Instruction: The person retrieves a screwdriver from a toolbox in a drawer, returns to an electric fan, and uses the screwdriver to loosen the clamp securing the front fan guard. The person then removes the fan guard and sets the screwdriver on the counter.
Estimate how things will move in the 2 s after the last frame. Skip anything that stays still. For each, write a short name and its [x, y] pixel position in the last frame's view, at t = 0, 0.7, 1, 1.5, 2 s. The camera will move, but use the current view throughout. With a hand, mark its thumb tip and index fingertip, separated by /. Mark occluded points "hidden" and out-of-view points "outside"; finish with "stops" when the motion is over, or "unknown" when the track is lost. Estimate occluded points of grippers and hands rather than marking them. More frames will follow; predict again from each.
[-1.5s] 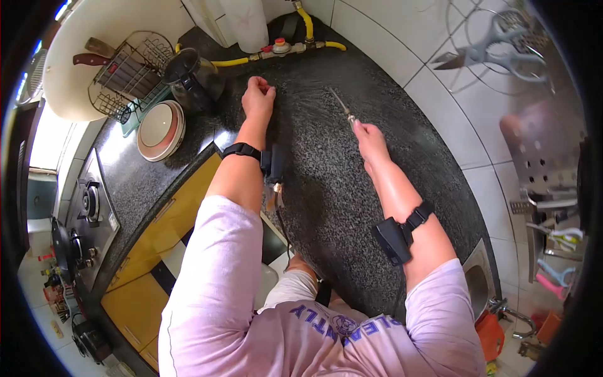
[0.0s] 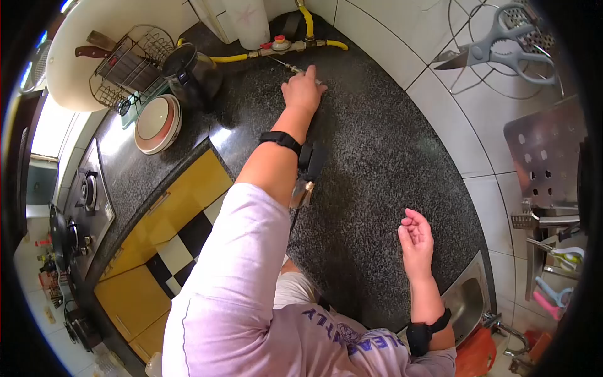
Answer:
left hand: [322, 85]/[312, 70] [304, 354]/[301, 348] outside/[282, 375] outside outside
right hand: [399, 225]/[406, 207] [320, 355]/[311, 348] [291, 372]/[287, 367] outside/[273, 373] outside/[257, 375]

